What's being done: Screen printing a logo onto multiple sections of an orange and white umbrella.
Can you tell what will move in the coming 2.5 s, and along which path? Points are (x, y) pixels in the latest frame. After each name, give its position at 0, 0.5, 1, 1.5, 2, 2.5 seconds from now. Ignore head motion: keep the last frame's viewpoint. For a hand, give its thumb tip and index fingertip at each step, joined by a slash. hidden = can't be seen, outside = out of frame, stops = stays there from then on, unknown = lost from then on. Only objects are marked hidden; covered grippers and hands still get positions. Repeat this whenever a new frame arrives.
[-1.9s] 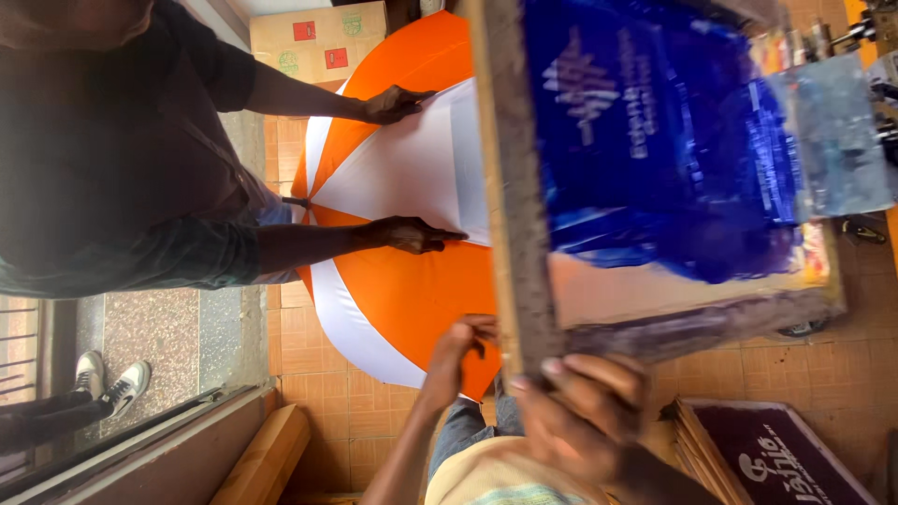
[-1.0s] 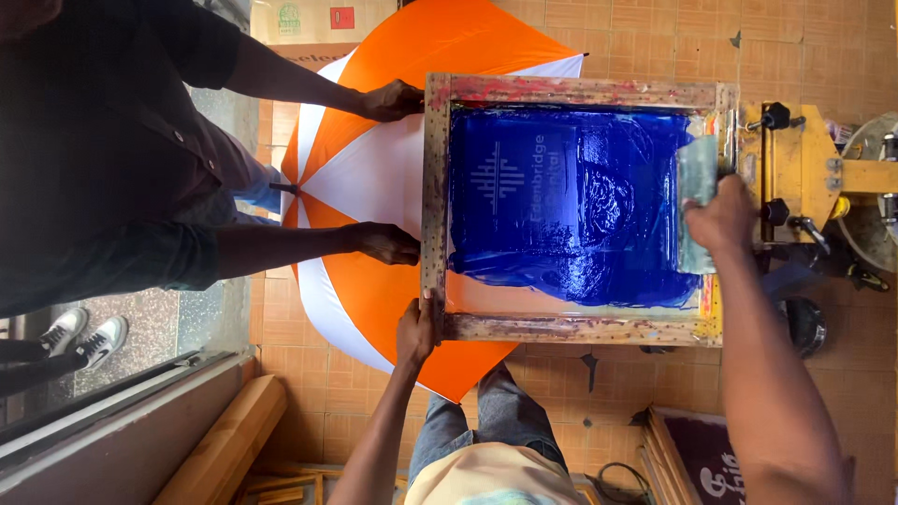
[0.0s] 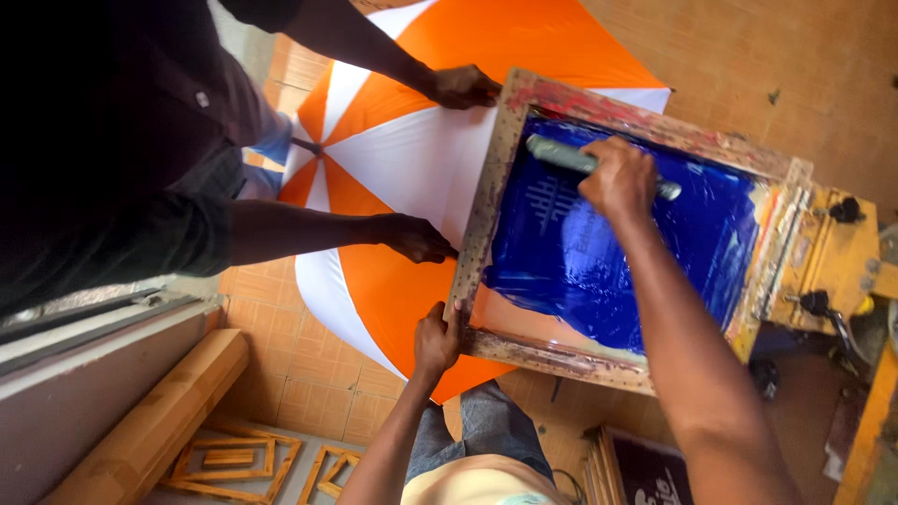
wooden screen printing frame with blue ink: (624, 238) (620, 244) (626, 239) (618, 251) (618, 256) (623, 260)
grey-blue squeegee: (600, 167) (609, 212) (593, 206) (654, 267) (763, 279) (792, 305)
left hand: (457, 302)/(452, 327) (456, 307)/(455, 331) (456, 299)/(453, 319) (446, 309)/(439, 330) (444, 330)/(442, 344) (440, 334)/(444, 344)
right hand: (596, 173)/(581, 156) (610, 222)/(596, 199) (579, 218)/(568, 193) (659, 280)/(651, 252) (734, 266)/(774, 251) (598, 365)/(590, 357)

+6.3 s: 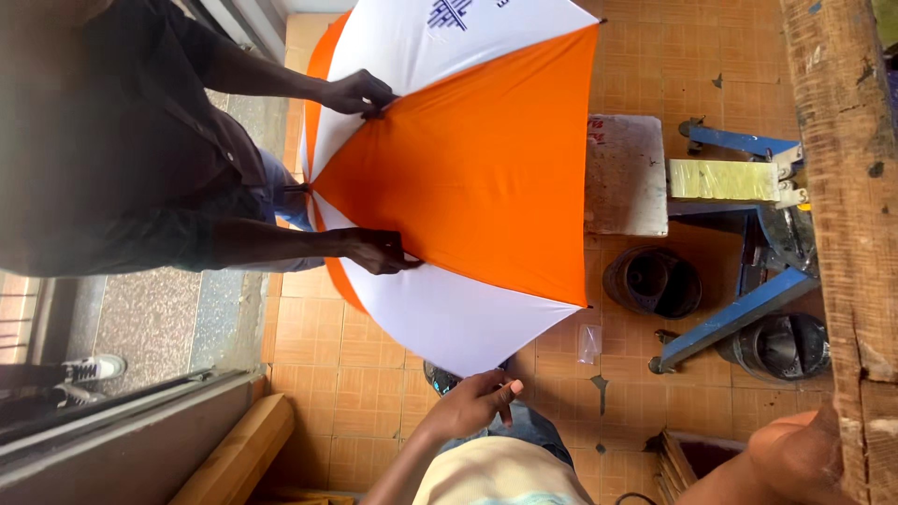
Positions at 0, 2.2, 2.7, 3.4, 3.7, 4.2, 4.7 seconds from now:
wooden screen printing frame with blue ink: (863, 182) hidden hidden (794, 173) (792, 167) (791, 162) (731, 156)
left hand: (520, 382)/(517, 401) (518, 381)/(511, 408) (519, 381)/(512, 401) (515, 381)/(508, 400) (510, 379)/(501, 398) (506, 379)/(492, 400) (481, 342)/(490, 355)

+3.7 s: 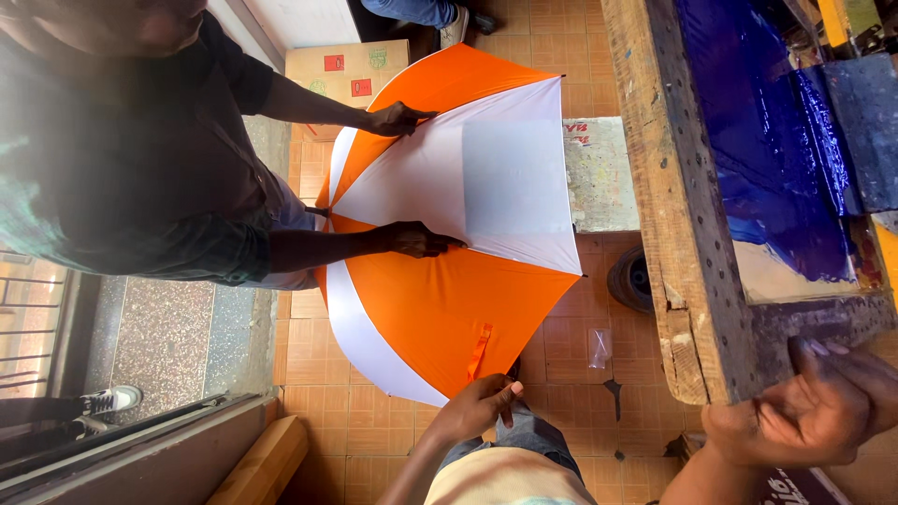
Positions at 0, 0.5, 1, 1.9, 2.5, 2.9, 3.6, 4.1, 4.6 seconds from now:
wooden screen printing frame with blue ink: (765, 154) (765, 150) (710, 149) (580, 206) (580, 200) (568, 192) (567, 188) (565, 192) (570, 202)
grey-blue squeegee: (864, 135) (864, 135) (864, 135) (678, 181) (530, 124) (535, 202) (528, 142) (542, 235) (701, 196)
left hand: (519, 382)/(513, 402) (516, 382)/(503, 404) (488, 346)/(498, 358) (446, 295)/(455, 310) (450, 285)/(465, 311) (450, 281)/(460, 308) (448, 283)/(455, 310) (447, 285)/(457, 312) (443, 296)/(456, 326)
right hand: (767, 360)/(801, 354) (773, 363)/(795, 339) (670, 340)/(680, 329) (665, 188)/(693, 180) (525, 130)/(517, 122) (541, 214)/(521, 203) (531, 149)/(515, 144) (550, 244)/(533, 236) (682, 198)/(706, 182)

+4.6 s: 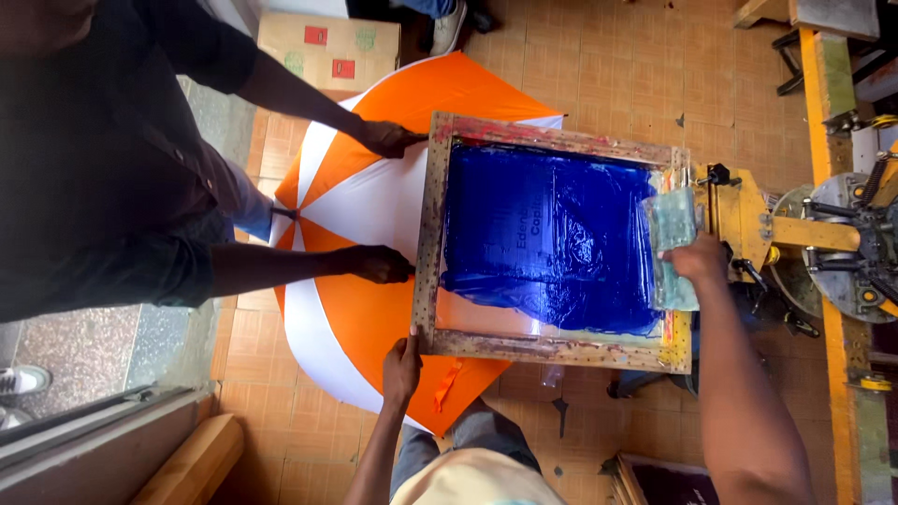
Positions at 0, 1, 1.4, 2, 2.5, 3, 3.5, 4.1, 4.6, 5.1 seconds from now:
wooden screen printing frame with blue ink: (553, 244) (780, 271) (784, 279) (792, 294) (798, 305) (797, 309) (798, 314) (796, 328) (783, 324) (777, 307)
grey-blue squeegee: (673, 250) (876, 300) stops
left hand: (412, 326)/(421, 357) (483, 437)/(503, 463) (455, 453)/(472, 480) (468, 456)/(482, 482) (466, 457)/(466, 480) (460, 453)/(458, 472) (463, 449)/(473, 468) (465, 446)/(473, 466) (462, 443)/(473, 462) (479, 434)/(481, 449)
right hand: (658, 252)/(681, 239) outside/(787, 497) unknown

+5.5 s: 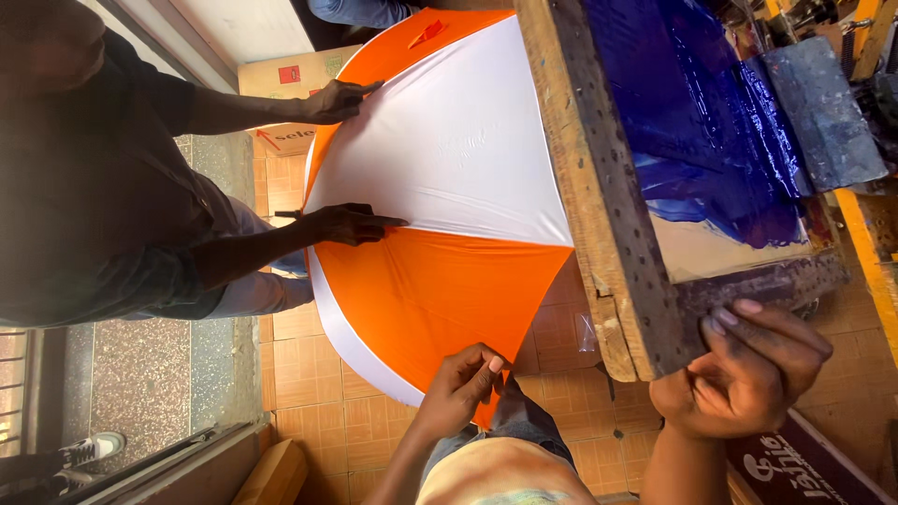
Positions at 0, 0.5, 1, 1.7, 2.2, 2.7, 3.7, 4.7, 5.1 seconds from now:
wooden screen printing frame with blue ink: (688, 140) (701, 146) (701, 137) (706, 132) (635, 148) (542, 200) (535, 198) (528, 192) (528, 192)
grey-blue squeegee: (825, 115) (825, 115) (825, 115) (825, 115) (825, 115) (825, 115) (498, 128) (452, 130) (456, 155)
left hand: (499, 359)/(506, 375) (479, 365)/(489, 380) (478, 367)/(488, 380) (481, 363)/(491, 378) (462, 345)/(480, 361) (415, 307)/(432, 328) (424, 300)/(438, 322) (421, 296)/(435, 324) (421, 292)/(434, 322)
right hand: (685, 351)/(709, 328) (700, 360)/(719, 328) (717, 337)/(722, 316) (720, 333)/(737, 311) (591, 331)/(596, 334) (637, 173)/(653, 163) (538, 167)/(547, 155) (502, 157)/(484, 150) (495, 193)/(478, 179)

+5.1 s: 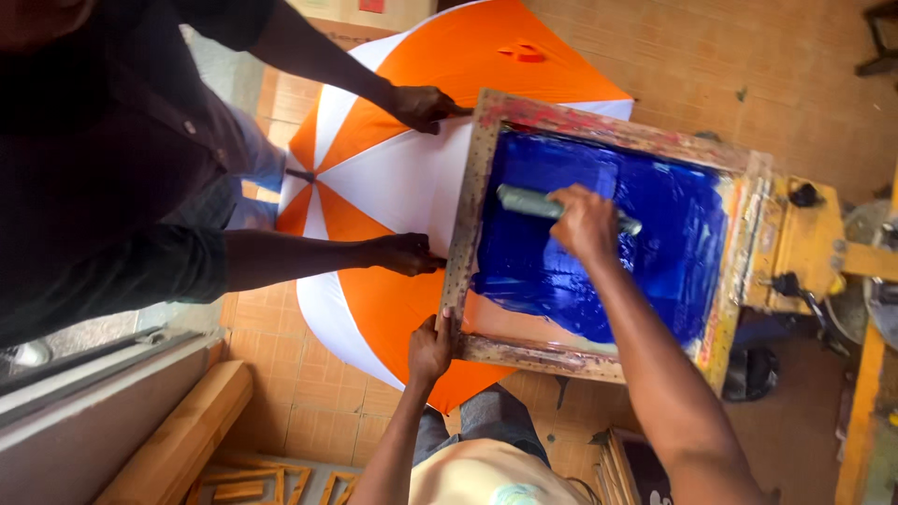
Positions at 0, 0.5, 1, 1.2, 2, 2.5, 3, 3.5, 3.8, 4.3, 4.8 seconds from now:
wooden screen printing frame with blue ink: (603, 244) (608, 249) (613, 263) (617, 262) (825, 378) (796, 362) (795, 366) (812, 386) (831, 396) (832, 406) (827, 404)
grey-blue squeegee: (568, 210) (649, 274) (746, 288) outside stops
left hand: (447, 311)/(447, 339) (441, 321)/(444, 350) (443, 337)/(437, 367) (443, 341)/(435, 373) (468, 444)/(472, 459) (464, 448)/(462, 463) (470, 445)/(470, 459) (476, 452)/(472, 469) (474, 456)/(472, 470) (473, 458)/(469, 473) (467, 460)/(463, 474)
right hand: (563, 226)/(550, 202) (648, 286)/(650, 266) (725, 276)/(767, 256) (627, 317)/(633, 306) outside outside outside outside outside outside outside

